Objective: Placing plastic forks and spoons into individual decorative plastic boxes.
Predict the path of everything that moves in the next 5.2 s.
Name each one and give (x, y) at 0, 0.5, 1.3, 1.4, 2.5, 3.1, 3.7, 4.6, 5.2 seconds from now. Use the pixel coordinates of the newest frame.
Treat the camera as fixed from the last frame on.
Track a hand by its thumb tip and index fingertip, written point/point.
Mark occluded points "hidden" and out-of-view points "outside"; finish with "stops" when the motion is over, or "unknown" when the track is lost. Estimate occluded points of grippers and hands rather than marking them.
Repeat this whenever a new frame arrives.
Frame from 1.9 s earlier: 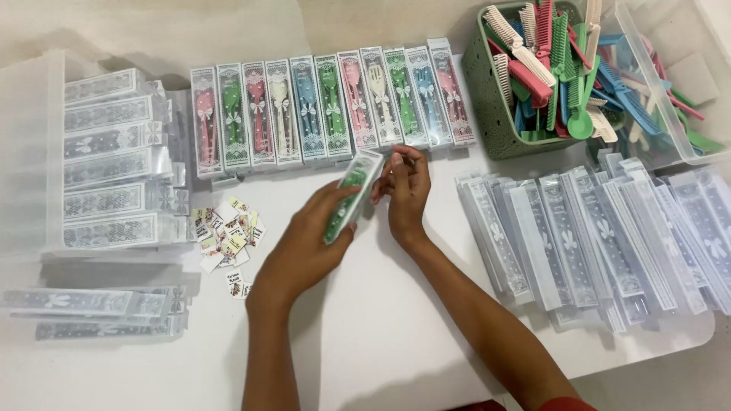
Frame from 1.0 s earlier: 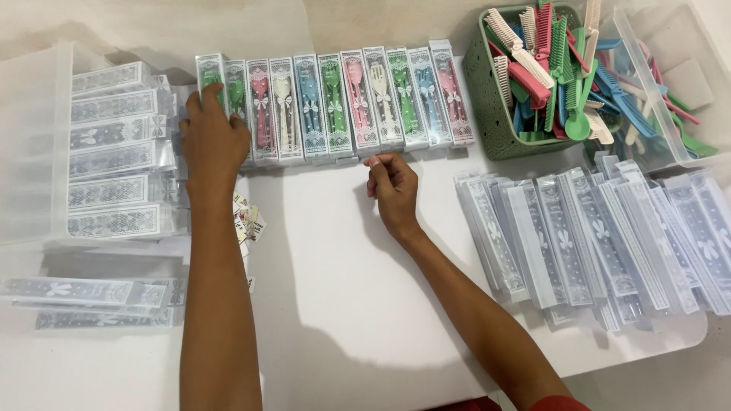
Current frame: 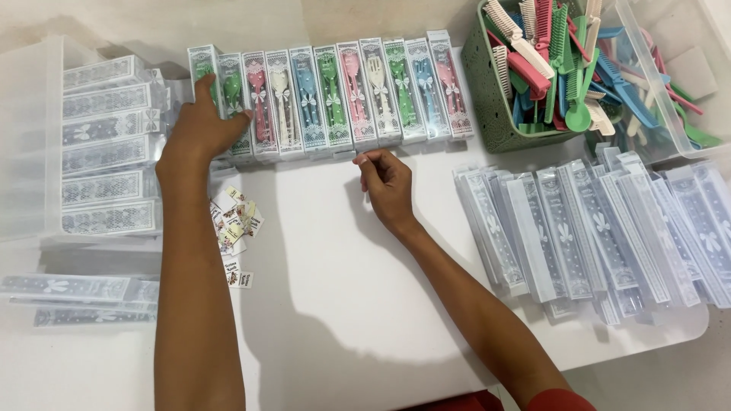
decorative box with green cutlery: (204, 82) (206, 80) (210, 79) (209, 78) (206, 82) (221, 90) stops
clear lace-patterned box: (102, 73) (102, 73) (102, 73) (102, 73) (102, 73) (102, 73) (145, 65) (252, 134) (355, 201)
left hand: (251, 119)/(206, 75) (271, 153)/(211, 81) (271, 172)/(211, 79) (265, 174)/(211, 80) (234, 171)/(212, 82) (237, 165)/(209, 83) (123, 87)/(143, 41) unknown
right hand: (361, 158)/(355, 163) (354, 159)/(353, 161) (407, 149)/(404, 149) (423, 151)/(422, 151) (396, 153)/(393, 155) (385, 169)/(383, 170) (385, 167)/(382, 168) (383, 166)/(380, 166) (389, 155)/(388, 152)

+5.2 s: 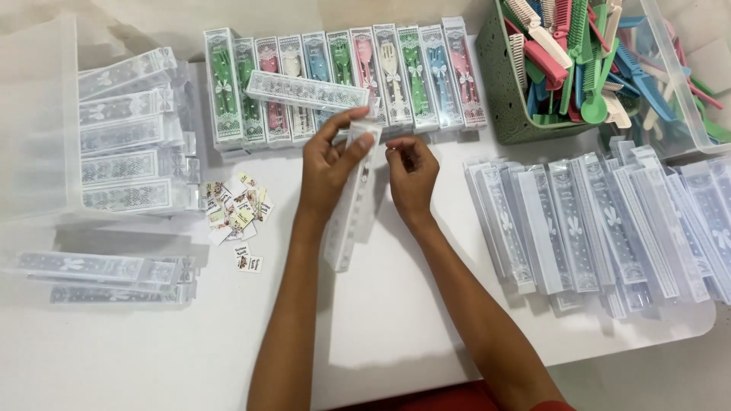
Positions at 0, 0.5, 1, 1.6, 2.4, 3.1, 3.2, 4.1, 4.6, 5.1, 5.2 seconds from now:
clear lace-patterned box: (308, 92) (308, 92) (308, 92) (322, 55) (209, 14) hidden hidden (125, 65) stops
clear lace-patterned box: (353, 196) (353, 211) (370, 209) (374, 213) (370, 214) (368, 214) (367, 215) (359, 216) (358, 208) (367, 213) (375, 214)
left hand: (369, 139)/(365, 113) (364, 164)/(360, 147) (354, 153)/(357, 143) (320, 88)/(327, 47) (208, 42)/outside (183, 84)/(175, 82) (187, 74)/(180, 71) (340, 158)/(341, 155) (343, 155)/(346, 152) (346, 157)/(349, 151) (346, 158)/(353, 152)
right hand: (391, 150)/(390, 146) (381, 156)/(374, 162) (382, 162)/(372, 154) (382, 158)/(371, 151) (374, 158)/(364, 153) (371, 158)/(361, 154) (371, 158)/(361, 154) (365, 165)/(367, 155) (372, 160)/(370, 150) (376, 162)/(374, 157) (377, 163)/(374, 156)

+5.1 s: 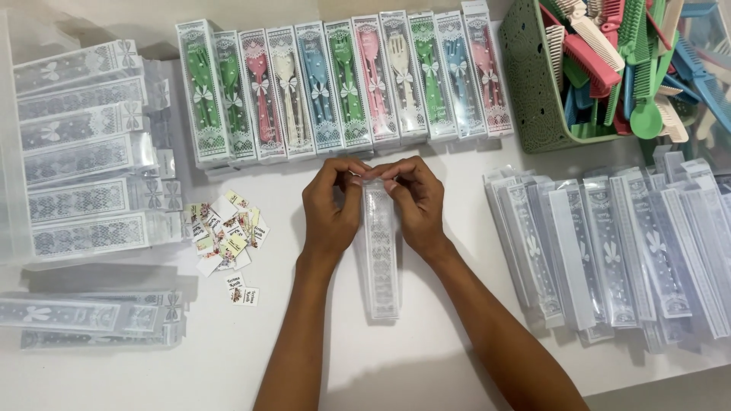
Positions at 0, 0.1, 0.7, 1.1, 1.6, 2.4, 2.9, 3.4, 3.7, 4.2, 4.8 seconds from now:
clear lace-patterned box: (380, 248) (391, 249) (393, 257) (396, 255) (384, 246) (381, 243) (376, 246) (371, 246) stops
left hand: (355, 176)/(358, 171) (355, 179)/(364, 172) (350, 192)/(368, 190) (355, 183)/(360, 182) (352, 167)/(355, 164) (363, 163)/(367, 167) (359, 166)/(365, 171) (357, 163)/(362, 169) stops
right hand: (390, 181)/(388, 177) (391, 183)/(388, 176) (385, 186)/(381, 178) (384, 181)/(379, 175) (383, 168)/(383, 161) (389, 164)/(397, 152) outside outside outside outside outside

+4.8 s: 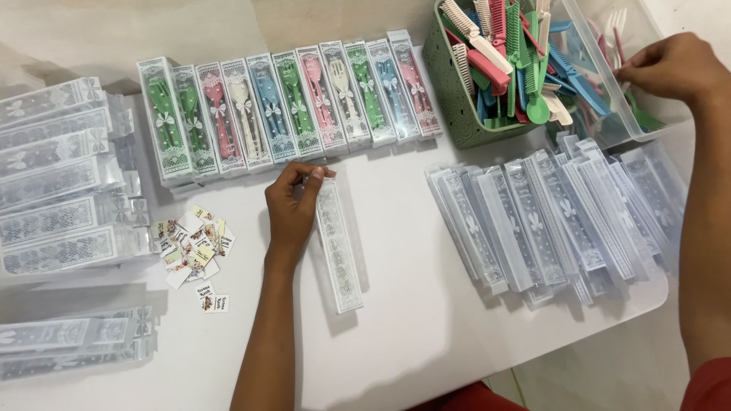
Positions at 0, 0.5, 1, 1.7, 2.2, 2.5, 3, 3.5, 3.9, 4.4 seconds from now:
clear lace-patterned box: (338, 244) (338, 244) (337, 244) (298, 248) (303, 248) (305, 248) (307, 248) (308, 248) (309, 250) (330, 263)
white plastic fork: (619, 37) (644, 47) (543, 97) (370, 182) (341, 198) (342, 198) (329, 198) (334, 209) (330, 204) (345, 147)
white plastic spoon: hidden (641, 51) (529, 109) (340, 206) (340, 206) (339, 203) (323, 208) (329, 216) (327, 209) (345, 150)
left hand: (320, 170)/(325, 176) (322, 171)/(327, 177) (314, 170)/(319, 174) (252, 174)/(259, 179) (266, 175)/(271, 179) (271, 174)/(277, 180) (273, 175)/(279, 179) (274, 176)/(280, 180) (275, 177)/(282, 182) (313, 184)/(320, 187)
right hand: (624, 73)/(640, 72) (646, 43)/(656, 44) unknown

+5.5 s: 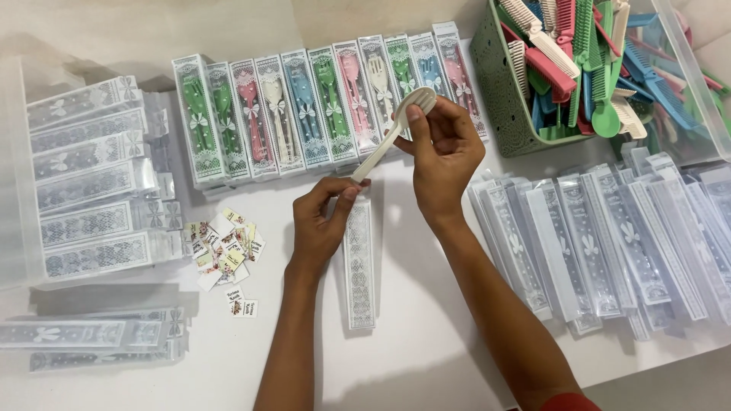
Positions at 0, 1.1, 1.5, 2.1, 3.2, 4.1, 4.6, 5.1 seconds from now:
clear lace-patterned box: (359, 261) (361, 265) (357, 260) (357, 259) (355, 263) (339, 267) stops
white plastic fork: (392, 134) (360, 154) (354, 160) (348, 176) (354, 263) (339, 273) (349, 268) (342, 270)
white plastic spoon: (392, 134) (360, 154) (354, 160) (348, 176) (353, 263) (339, 274) (348, 269) (342, 270)
left hand: (355, 190)/(361, 189) (353, 190)/(355, 194) (348, 185)/(349, 188) (346, 184)/(345, 188) (344, 186)/(343, 186) (332, 181)/(330, 188) (329, 180)/(330, 186) (327, 177)/(327, 187)
right hand: (413, 112)/(418, 99) (365, 139)/(368, 123) (358, 147)/(361, 130) (350, 164)/(349, 145) (341, 194)/(341, 180) (338, 196)/(333, 175) (357, 169)/(358, 157) unknown

